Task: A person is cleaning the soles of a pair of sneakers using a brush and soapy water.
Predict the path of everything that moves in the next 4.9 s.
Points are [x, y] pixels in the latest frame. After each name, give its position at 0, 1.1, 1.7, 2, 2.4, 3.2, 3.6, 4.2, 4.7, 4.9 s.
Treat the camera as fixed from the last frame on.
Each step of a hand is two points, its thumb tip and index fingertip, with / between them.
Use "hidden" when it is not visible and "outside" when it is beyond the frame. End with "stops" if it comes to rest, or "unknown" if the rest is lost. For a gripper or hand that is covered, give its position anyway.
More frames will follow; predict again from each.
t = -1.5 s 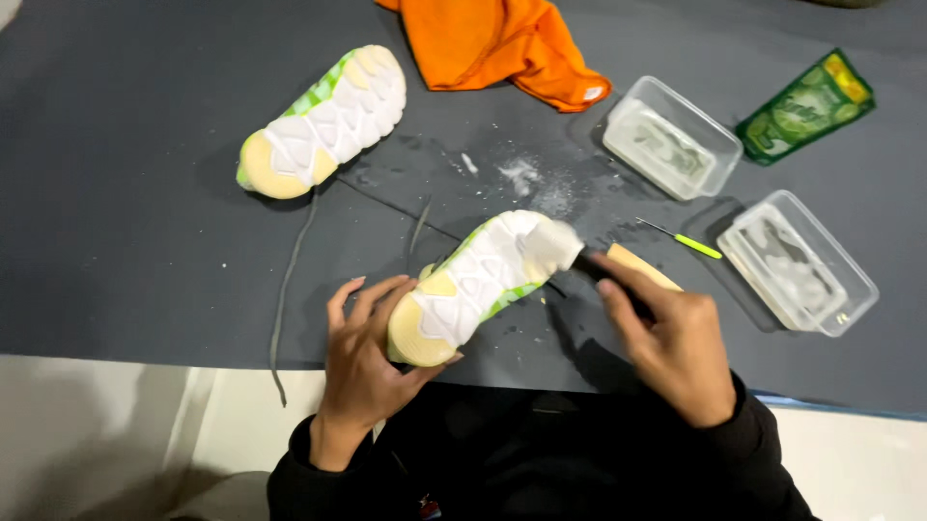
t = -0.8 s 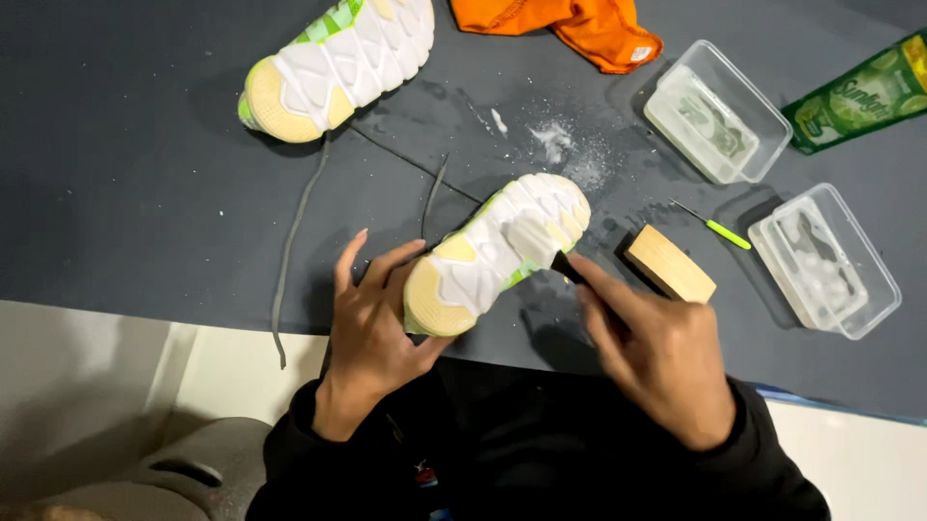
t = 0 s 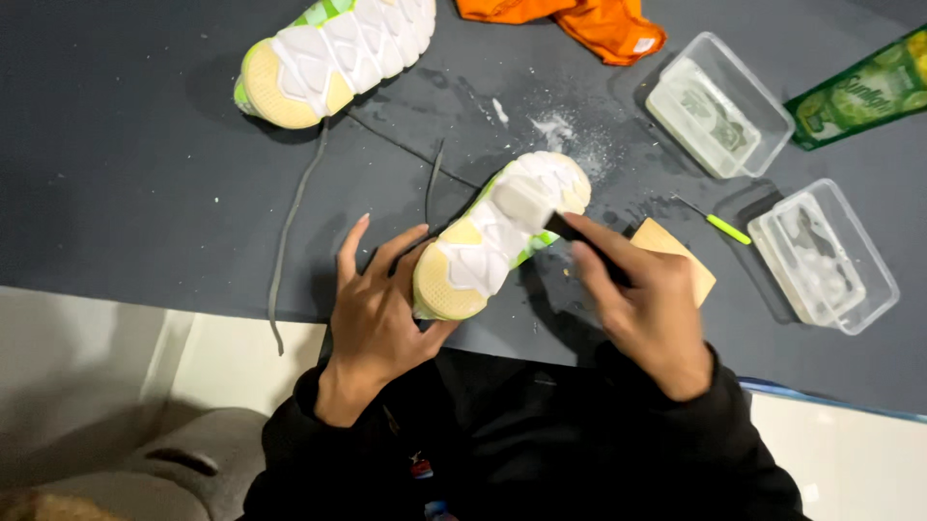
green sneaker with white and yellow sole: [497, 232] [511, 231] [505, 233] [507, 237] [510, 236] [512, 241] [499, 258] [498, 256] [510, 259] [510, 253]
white-headed brush with black handle: [561, 226] [539, 233] [572, 232] [570, 225] [581, 251] [549, 238] [611, 237] [606, 227] [591, 219] [578, 209]
left hand: [472, 300]/[434, 250] [485, 310]/[443, 244] [475, 308]/[440, 253] [473, 308]/[438, 254] [479, 308]/[447, 251] [484, 316]/[447, 257] [465, 331]/[430, 276] [467, 323]/[429, 273] [501, 335]/[453, 283] [498, 319]/[452, 284]
right hand: [577, 253]/[568, 221] [562, 263]/[551, 226] [594, 257]/[580, 224] [582, 250]/[572, 218] [602, 280]/[592, 245] [563, 278]/[553, 230] [633, 261]/[625, 229] [626, 252]/[618, 221] [604, 247]/[600, 215] [591, 233]/[587, 204]

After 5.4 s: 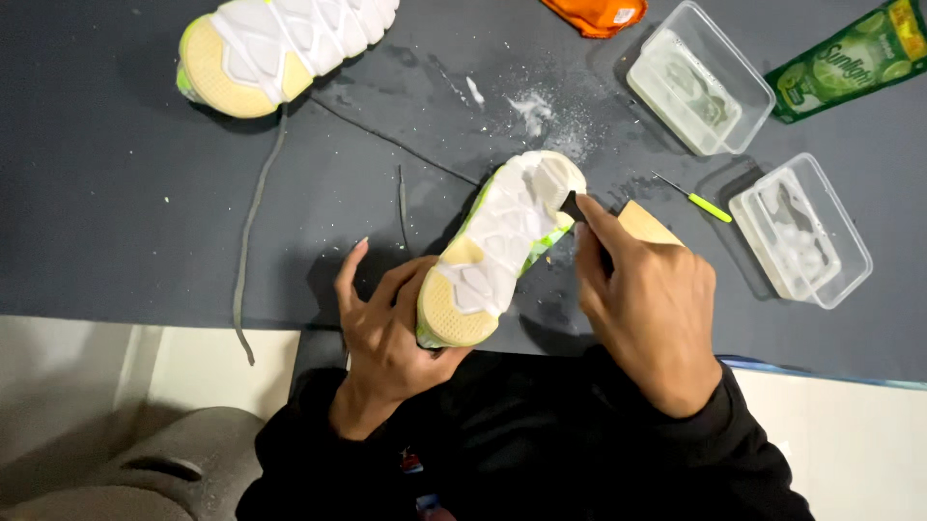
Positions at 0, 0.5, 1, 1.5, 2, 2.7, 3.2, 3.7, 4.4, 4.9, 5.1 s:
white-headed brush with black handle: [577, 207] [565, 195] [557, 189] [606, 178] [587, 206] [572, 196] [567, 186] [592, 209] [616, 196] [599, 211] [582, 197]
left hand: [489, 317]/[436, 276] [472, 315]/[432, 277] [476, 306]/[433, 274] [475, 309]/[438, 275] [478, 308]/[438, 262] [469, 302]/[434, 268] [472, 300]/[436, 268] [461, 308]/[438, 279] [474, 295]/[439, 276] [515, 336]/[452, 271] [492, 307]/[441, 265]
right hand: [589, 234]/[583, 203] [579, 219]/[574, 190] [569, 215]/[567, 185] [616, 206]/[619, 178] [601, 243]/[602, 208] [586, 233]/[575, 193] [581, 221]/[573, 188] [616, 240]/[601, 203] [649, 226]/[626, 185] [625, 241]/[610, 203] [609, 221]/[592, 187]

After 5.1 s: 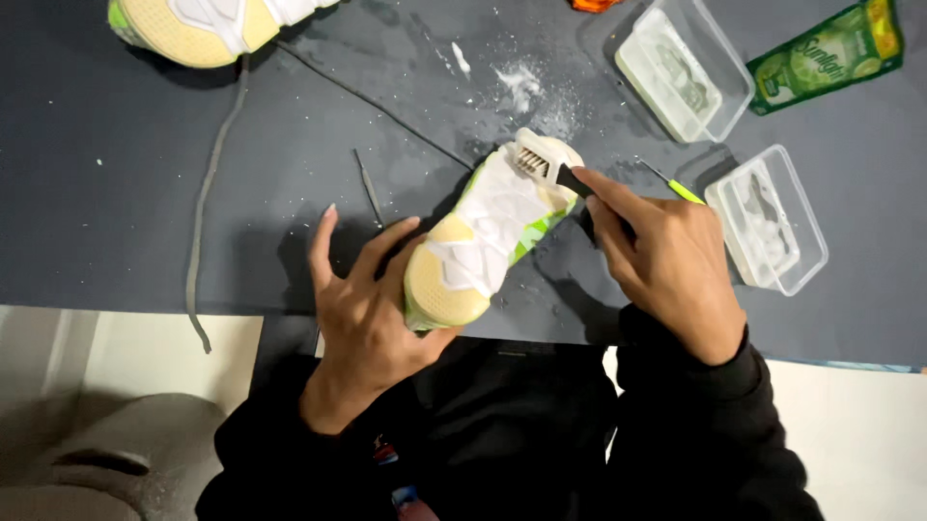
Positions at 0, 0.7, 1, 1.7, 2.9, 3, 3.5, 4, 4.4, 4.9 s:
white-headed brush with black handle: [571, 179] [568, 182] [617, 183] [573, 195] [765, 105] [753, 96] [718, 104] [621, 171] [603, 168] [569, 155]
left hand: [476, 293]/[423, 248] [476, 295]/[426, 254] [462, 284]/[420, 247] [464, 287]/[419, 252] [461, 307]/[440, 257] [459, 298]/[442, 251] [458, 303]/[436, 251] stops
right hand: [598, 206]/[582, 170] [584, 208]/[575, 174] [647, 214]/[629, 175] [595, 226]/[585, 186] [779, 131]/[770, 116] [759, 122]/[755, 98] [730, 124]/[725, 115] [650, 208]/[628, 169] [621, 178]/[614, 171] [586, 138]/[595, 183]

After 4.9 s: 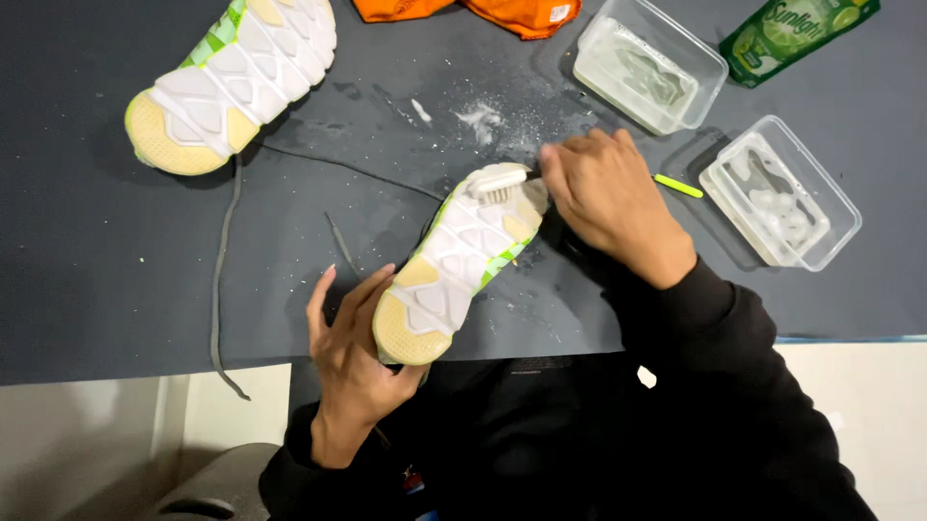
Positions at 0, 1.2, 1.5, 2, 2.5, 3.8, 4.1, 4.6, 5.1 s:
white-headed brush with black handle: [533, 174] [536, 169] [548, 170] [541, 165] [585, 172] [575, 227] [576, 231] [554, 242] [528, 249]
right hand: [543, 156]/[568, 194] [546, 157]/[578, 186] [561, 149]/[594, 194] [551, 145]/[586, 181] [598, 153]/[628, 187] [598, 243]/[586, 234] [604, 246]/[585, 232] [582, 271]/[555, 235] [560, 296]/[535, 246]

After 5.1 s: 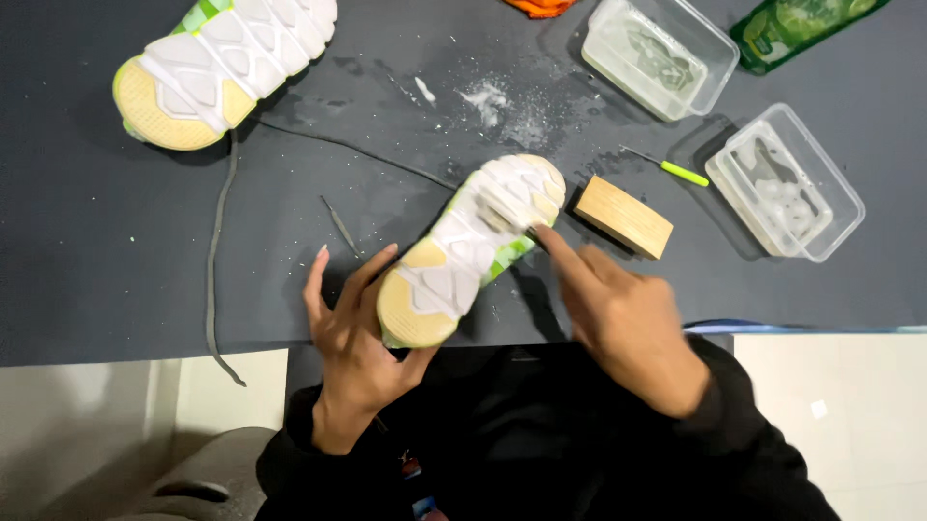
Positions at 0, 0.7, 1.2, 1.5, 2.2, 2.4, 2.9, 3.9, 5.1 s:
green sneaker with white and yellow sole: [469, 247] [469, 247] [469, 248] [469, 247] [464, 244] [458, 246] [463, 244] [426, 211] [424, 204]
white-headed brush with black handle: [536, 233] [561, 241] [538, 230] [563, 248] [501, 314] [452, 284] [438, 261] [566, 279] [483, 267]
left hand: [443, 328]/[401, 280] [446, 326]/[402, 277] [445, 324]/[405, 274] [445, 323]/[403, 276] [442, 325]/[398, 275] [439, 322]/[394, 271] [444, 319]/[395, 273] [447, 296]/[380, 252] [439, 274]/[379, 253]
right hand: [568, 281]/[544, 230] [600, 287]/[571, 232] [573, 274]/[547, 223] [595, 287]/[572, 236] [539, 360]/[511, 307] [486, 323]/[457, 274] [483, 299]/[441, 250] [598, 314]/[583, 268] [502, 305]/[492, 256]

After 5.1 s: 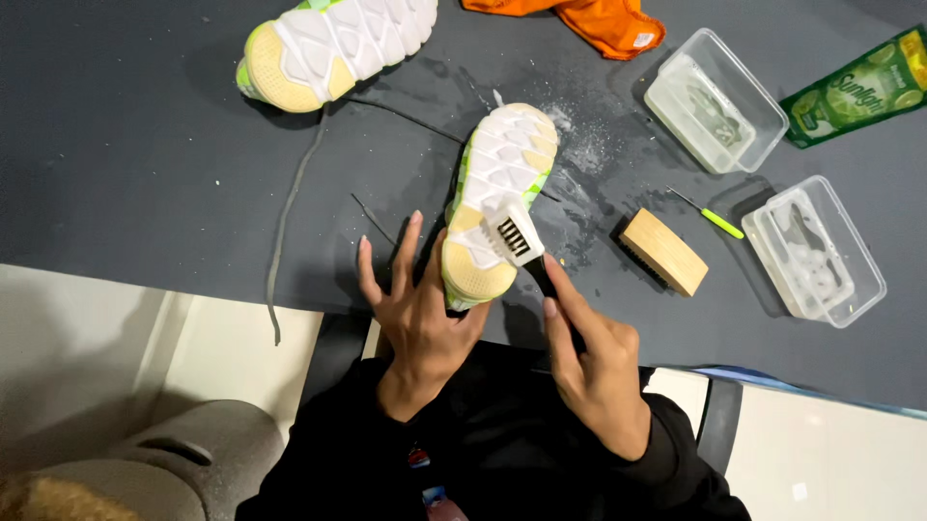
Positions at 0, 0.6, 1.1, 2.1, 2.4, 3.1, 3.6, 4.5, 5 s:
green sneaker with white and yellow sole: [497, 204] [498, 205] [499, 204] [494, 209] [490, 206] [491, 211] [525, 247] [533, 248] [533, 247]
white-headed brush with black handle: [539, 272] [550, 290] [529, 266] [535, 272] [515, 255] [615, 293] [698, 292] [563, 266] [558, 283]
left hand: [496, 271]/[446, 240] [488, 269]/[449, 236] [492, 272]/[445, 239] [496, 275]/[446, 238] [488, 274]/[442, 239] [487, 279]/[440, 238] [485, 312]/[472, 268] [505, 315]/[472, 262] [504, 313]/[471, 260]
right hand: [550, 310]/[549, 262] [560, 334]/[563, 285] [537, 303]/[540, 257] [553, 314]/[543, 263] [538, 289]/[522, 244] [633, 333]/[619, 293] [724, 314]/[716, 298] [580, 289]/[569, 264] [579, 300]/[567, 280]

